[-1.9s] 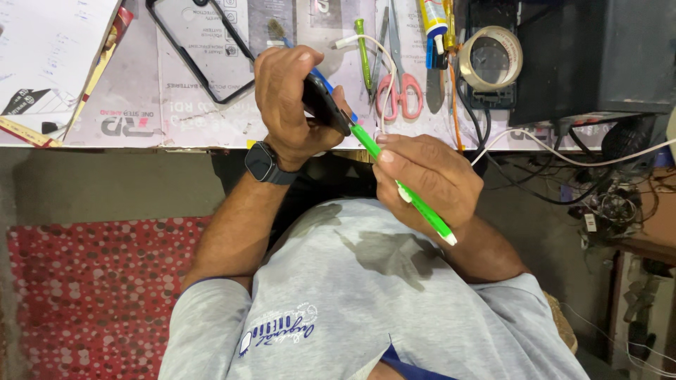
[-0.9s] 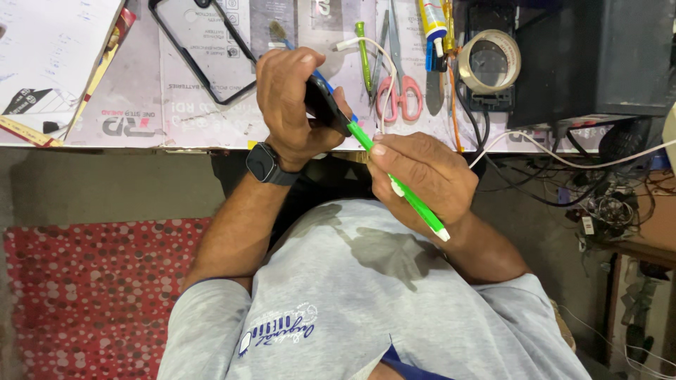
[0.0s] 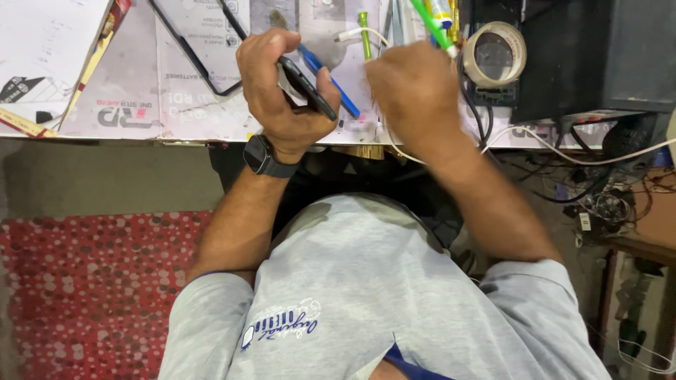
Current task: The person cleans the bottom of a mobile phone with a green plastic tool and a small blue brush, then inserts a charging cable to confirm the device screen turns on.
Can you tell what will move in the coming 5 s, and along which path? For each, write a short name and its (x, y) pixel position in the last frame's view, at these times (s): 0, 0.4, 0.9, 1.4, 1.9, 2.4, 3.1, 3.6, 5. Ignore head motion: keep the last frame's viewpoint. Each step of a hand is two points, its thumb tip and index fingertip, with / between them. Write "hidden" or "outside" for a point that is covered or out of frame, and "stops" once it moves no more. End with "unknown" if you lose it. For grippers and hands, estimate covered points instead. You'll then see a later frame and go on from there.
black smartphone: (306, 88) (309, 89) (322, 82) (327, 89) (336, 82) (339, 79) (338, 74) stops
green plastic utility knife: (431, 21) (411, 34) stops
blue toothbrush: (321, 71) (344, 40) (402, 83) (404, 84) (413, 90) (415, 93) (415, 85) (428, 67) (411, 75)
left hand: (319, 69)/(277, 38) (326, 76)/(294, 30) (338, 88)/(331, 21) (344, 98)/(351, 28) (349, 99)/(367, 28) (352, 97)/(368, 28) (347, 95)/(366, 24) stops
right hand: (375, 78)/(370, 68) (375, 69)/(378, 55) (427, 93)/(422, 74) (437, 84)/(424, 75) (444, 84)/(432, 75) (446, 92)/(435, 81) (447, 90)/(436, 78) (452, 81)/(448, 68) (443, 89)/(433, 74)

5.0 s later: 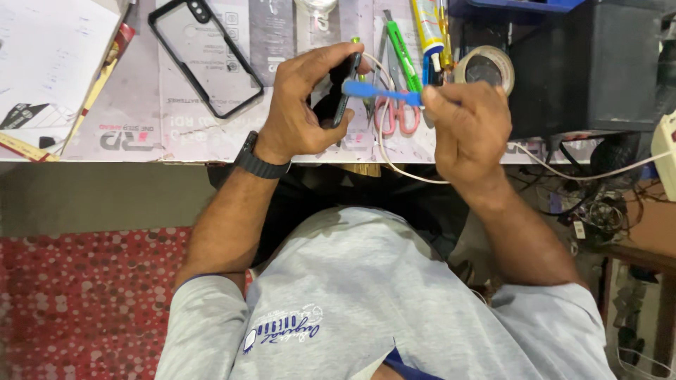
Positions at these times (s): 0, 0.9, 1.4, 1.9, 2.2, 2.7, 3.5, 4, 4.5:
black smartphone: (336, 91) (335, 88) (333, 89) (348, 93) (352, 93) (349, 94) stops
blue toothbrush: (405, 96) (381, 100) (389, 95) (400, 99) (394, 98) (397, 95) (395, 97) stops
left hand: (347, 112)/(361, 46) (348, 109)/(356, 40) (348, 107)/(355, 42) (365, 111)/(378, 40) (362, 111)/(379, 42) (361, 114)/(377, 47) stops
right hand: (435, 106)/(425, 92) (395, 117)/(399, 98) (403, 112)/(409, 98) (410, 122)/(413, 93) (401, 118)/(400, 95) (401, 112)/(398, 95) (403, 119)/(397, 101) (411, 114)/(405, 96) (407, 119)/(394, 104)

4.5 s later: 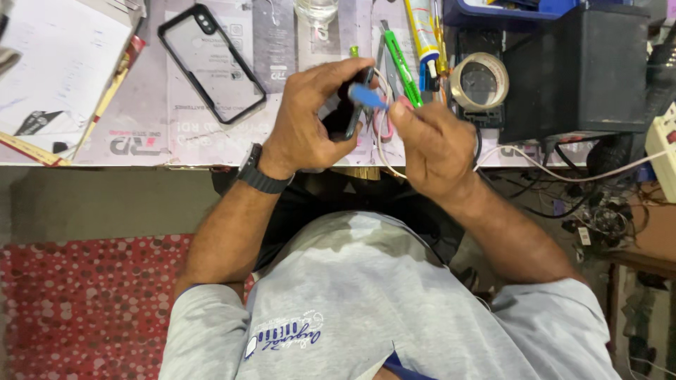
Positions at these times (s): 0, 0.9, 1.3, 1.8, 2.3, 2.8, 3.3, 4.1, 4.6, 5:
right hand: (402, 126)/(389, 112) (393, 124)/(393, 104) (398, 119)/(391, 103) (399, 119)/(396, 102) (386, 122)/(389, 101) (388, 119)/(385, 100) (394, 118)/(388, 103) (408, 126)/(393, 111) (408, 126)/(396, 111) (417, 125)/(401, 111)

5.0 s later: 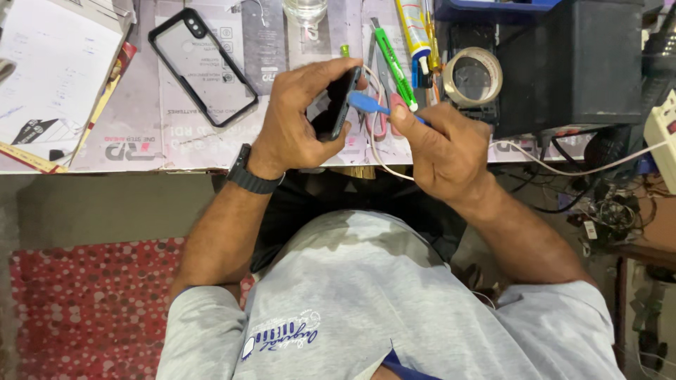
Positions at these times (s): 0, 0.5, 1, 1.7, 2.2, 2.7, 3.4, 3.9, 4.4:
black smartphone: (334, 103) (334, 104) (338, 109) (278, 79) (334, 107) (322, 68) (242, 72) (219, 79) (225, 70)
blue toothbrush: (393, 113) (386, 118) (392, 106) (360, 61) hidden hidden (321, 63) stops
left hand: (351, 127)/(365, 61) (351, 124)/(362, 61) (348, 126)/(360, 63) (306, 98)/(299, 24) (332, 106)/(357, 64) (307, 118)/(260, 39) (233, 75)/(258, 53) (236, 91)/(234, 37) (240, 82)/(240, 31)
right hand: (411, 122)/(393, 108) (408, 123)/(390, 108) (412, 117)/(396, 99) (393, 93)/(373, 67) (352, 116)/(341, 74) (363, 109)/(360, 74) (418, 128)/(423, 118) (332, 47)/(326, 37) unknown

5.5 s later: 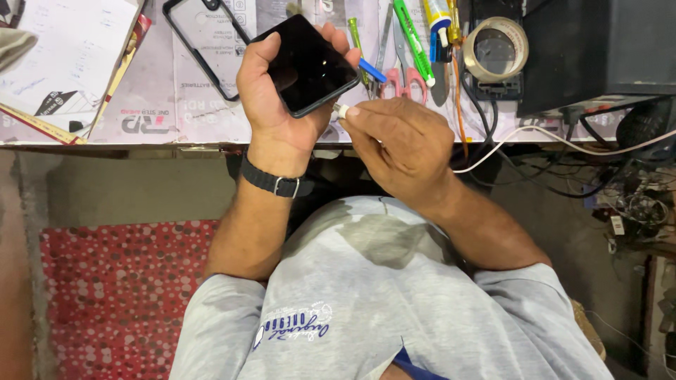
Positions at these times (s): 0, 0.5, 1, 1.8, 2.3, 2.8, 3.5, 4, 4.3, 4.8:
black smartphone: (303, 65) (309, 69) (292, 61) (280, 58) (284, 59) (294, 54) (293, 61) (299, 66) (300, 62) (295, 49)
left hand: (270, 35)/(312, 28) (277, 38)/(320, 34) (266, 37)/(291, 16) (263, 46)/(283, 16) (271, 44)/(303, 27) (240, 39)/(310, 13) (237, 46)/(313, 18) (241, 46)/(322, 32) (245, 50)/(325, 25) (251, 49)/(319, 7)
right hand: (343, 121)/(355, 112) (341, 120)/(352, 113) (349, 117)/(360, 110) (348, 114)/(358, 109) (347, 115)/(358, 109) (415, 89)/(410, 81) (445, 87)/(419, 92) (442, 88)/(418, 94) stops

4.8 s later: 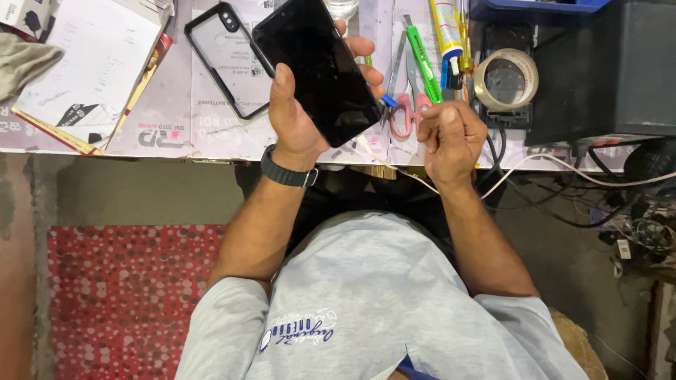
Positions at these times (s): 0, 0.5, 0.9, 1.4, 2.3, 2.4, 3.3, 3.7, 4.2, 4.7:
black smartphone: (317, 70) (315, 73) (325, 87) (327, 88) (327, 86) (327, 86) (329, 87) (330, 86) (320, 69) (320, 69)
left hand: (275, 69)/(341, 31) (272, 71)/(341, 31) (270, 68)/(353, 60) (269, 67)/(348, 61) (272, 67)/(351, 60) (274, 67)/(352, 61) (278, 68)/(355, 62) (278, 68)/(355, 60) (280, 67)/(343, 25) (281, 69)/(345, 26)
right hand: (452, 112)/(429, 116) (452, 110)/(429, 115) (454, 109)/(431, 113) (450, 107)/(426, 111) (379, 113)/(374, 88) (378, 113)/(373, 87) (378, 114)/(372, 88) (379, 113)/(371, 90) stops

